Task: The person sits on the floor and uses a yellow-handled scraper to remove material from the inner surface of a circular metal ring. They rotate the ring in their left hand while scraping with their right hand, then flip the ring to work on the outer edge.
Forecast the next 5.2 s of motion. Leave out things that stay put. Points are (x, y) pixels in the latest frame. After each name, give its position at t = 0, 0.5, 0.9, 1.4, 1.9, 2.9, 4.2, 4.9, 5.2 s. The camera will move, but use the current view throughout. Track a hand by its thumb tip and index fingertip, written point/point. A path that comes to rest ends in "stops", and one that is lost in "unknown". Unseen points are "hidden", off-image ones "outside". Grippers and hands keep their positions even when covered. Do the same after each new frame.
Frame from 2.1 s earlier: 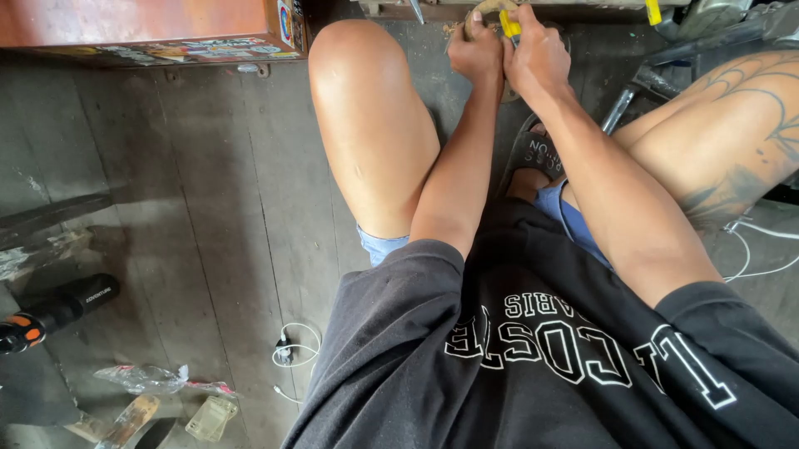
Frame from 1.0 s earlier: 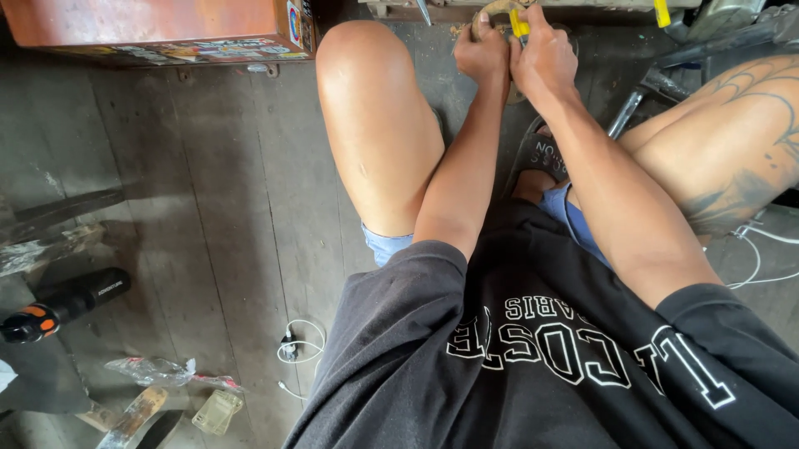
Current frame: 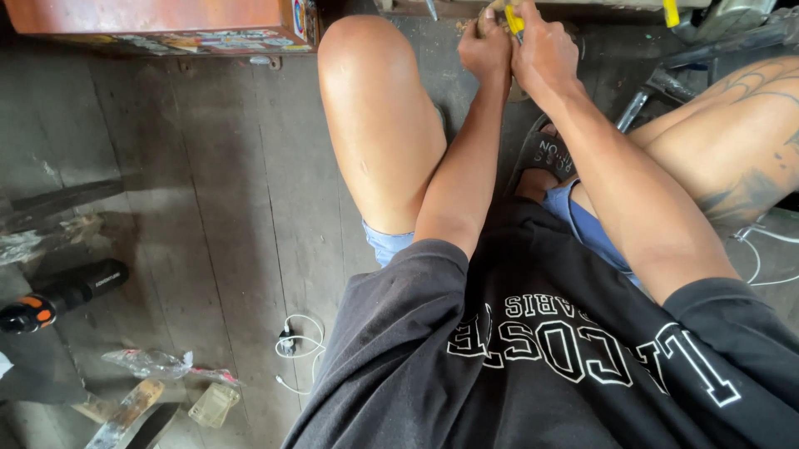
yellow-handled utility knife: (514, 21) (513, 23) (519, 30) (519, 30) (517, 28) (509, 30) (547, 34) (551, 59) (544, 60)
left hand: (489, 14)/(492, 17) (487, 17)/(491, 17) (488, 16)/(482, 18) (488, 18)/(483, 19) (488, 18)/(485, 20) (484, 19)/(490, 20) (475, 26)/(499, 23) stops
right hand: (510, 37)/(516, 6) (510, 39)/(514, 8) (513, 46)/(525, 23) (511, 42)/(522, 22) (511, 41)/(520, 14) (510, 49)/(510, 20) (540, 46)/(548, 25) (544, 69)/(553, 51) (536, 69)/(547, 50)

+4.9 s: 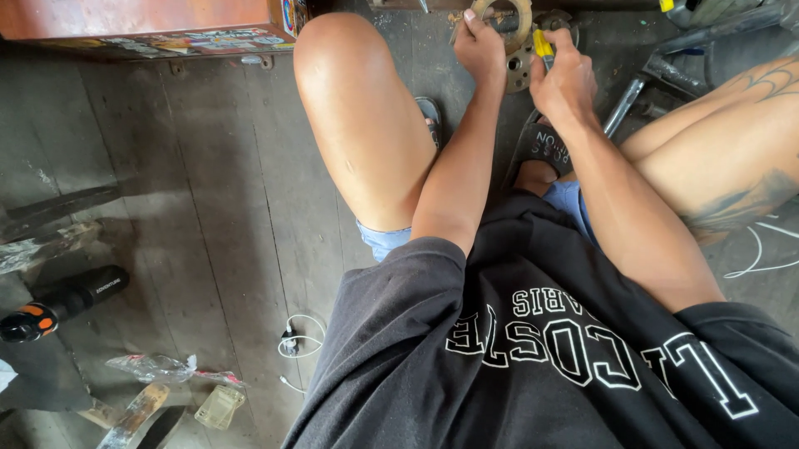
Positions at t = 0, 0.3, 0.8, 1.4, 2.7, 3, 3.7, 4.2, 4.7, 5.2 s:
tan metal ring: (502, 19) (500, 18) (502, 9) (512, 5) (509, 19) (509, 20) (498, 17) (500, 15) stops
yellow-handled utility knife: (543, 45) (537, 46) (523, 59) (522, 58) (568, 6) (525, 12) (515, 14) stops
left hand: (468, 18)/(490, 17) (468, 16)/(491, 14) outside/(479, 3) outside outside/(501, 22) (493, 6)/(495, 23) (489, 5)/(496, 14) (492, 4)/(490, 0) stops
right hand: (536, 55)/(546, 36) (528, 55)/(539, 36) (513, 73)/(521, 45) (516, 76)/(519, 43) (549, 1)/outside (521, 27)/outside (509, 26)/(513, 6) (510, 29)/(512, 2) stops

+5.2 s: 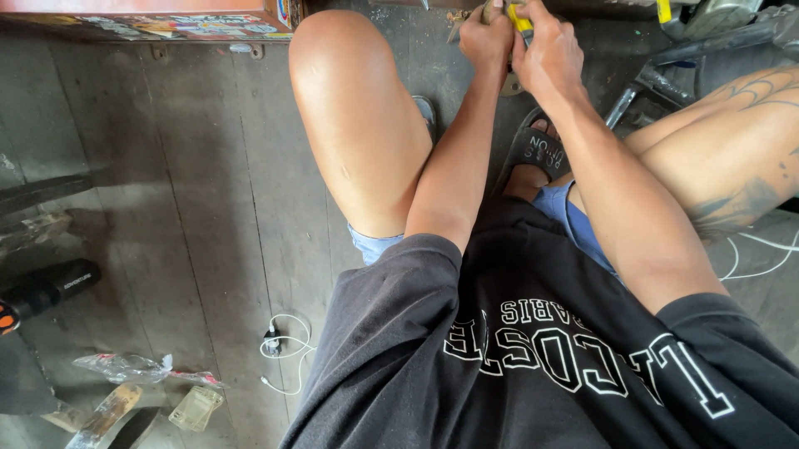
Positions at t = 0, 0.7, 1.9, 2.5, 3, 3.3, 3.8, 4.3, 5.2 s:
tan metal ring: (504, 14) (507, 18) (507, 16) (501, 20) (505, 21) (498, 18) (496, 15) (502, 21) (562, 11)
yellow-handled utility knife: (521, 20) (528, 19) (534, 18) (527, 20) (545, 9) (535, 16) (523, 17) (572, 17) (671, 25)
left hand: (497, 7)/(486, 3) (495, 11)/(491, 10) (494, 8)/(491, 7) (485, 16)/(474, 12) (484, 15)/(488, 12) (468, 16)/(490, 23) (467, 17)/(487, 26) (466, 9)/(493, 19) outside
right hand: (517, 36)/(517, 5) (520, 32)/(528, 10) (526, 31)/(535, 14) (523, 33)/(526, 11) (539, 16)/(543, 0) (532, 25)/(538, 11) (517, 30)/(523, 9) (564, 14)/outside outside

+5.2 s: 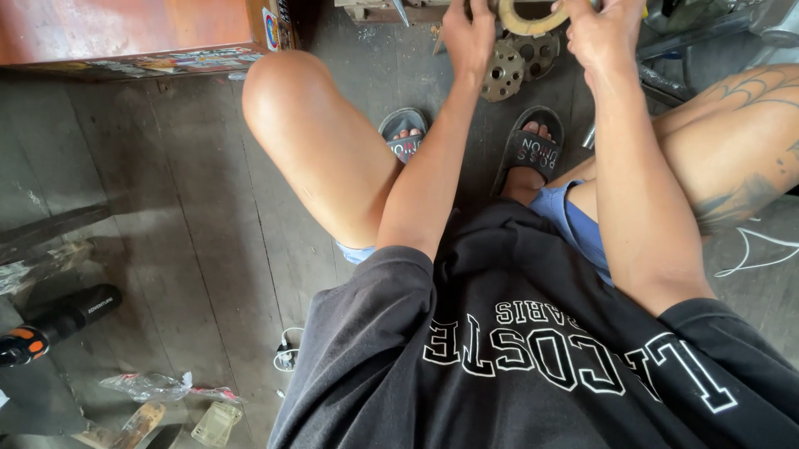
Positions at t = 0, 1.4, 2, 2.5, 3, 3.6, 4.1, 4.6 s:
tan metal ring: (534, 7) outside outside outside outside outside outside outside
yellow-handled utility knife: (643, 11) hidden hidden outside outside outside outside outside

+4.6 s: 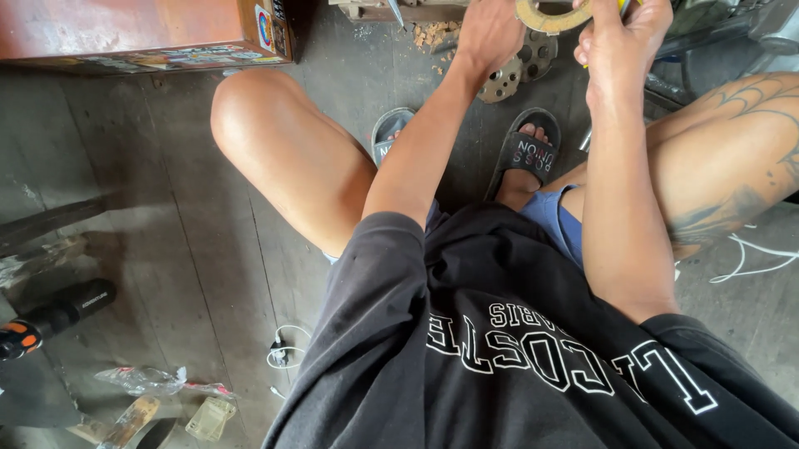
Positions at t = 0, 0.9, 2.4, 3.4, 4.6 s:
tan metal ring: (554, 5) outside (493, 17) outside outside
yellow-handled utility knife: (623, 6) outside (546, 19) outside outside
thin yellow stick tool: hidden hidden (645, 10) (645, 10) outside
left hand: (516, 9)/outside (560, 28)/outside (459, 5)/outside outside outside
right hand: outside outside (521, 4)/outside (518, 8)/outside outside

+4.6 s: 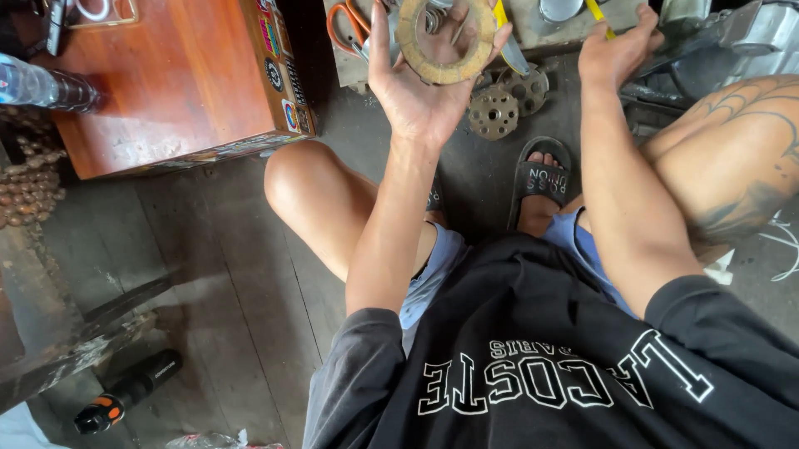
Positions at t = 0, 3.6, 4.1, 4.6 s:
tan metal ring: (446, 36) (589, 47) (548, 39) (530, 49)
thin yellow stick tool: (597, 12) hidden (610, 19) (604, 35)
left hand: (380, 12)/outside (472, 5)/(540, 47) (466, 6)/(536, 39) (451, 19)/(491, 58)

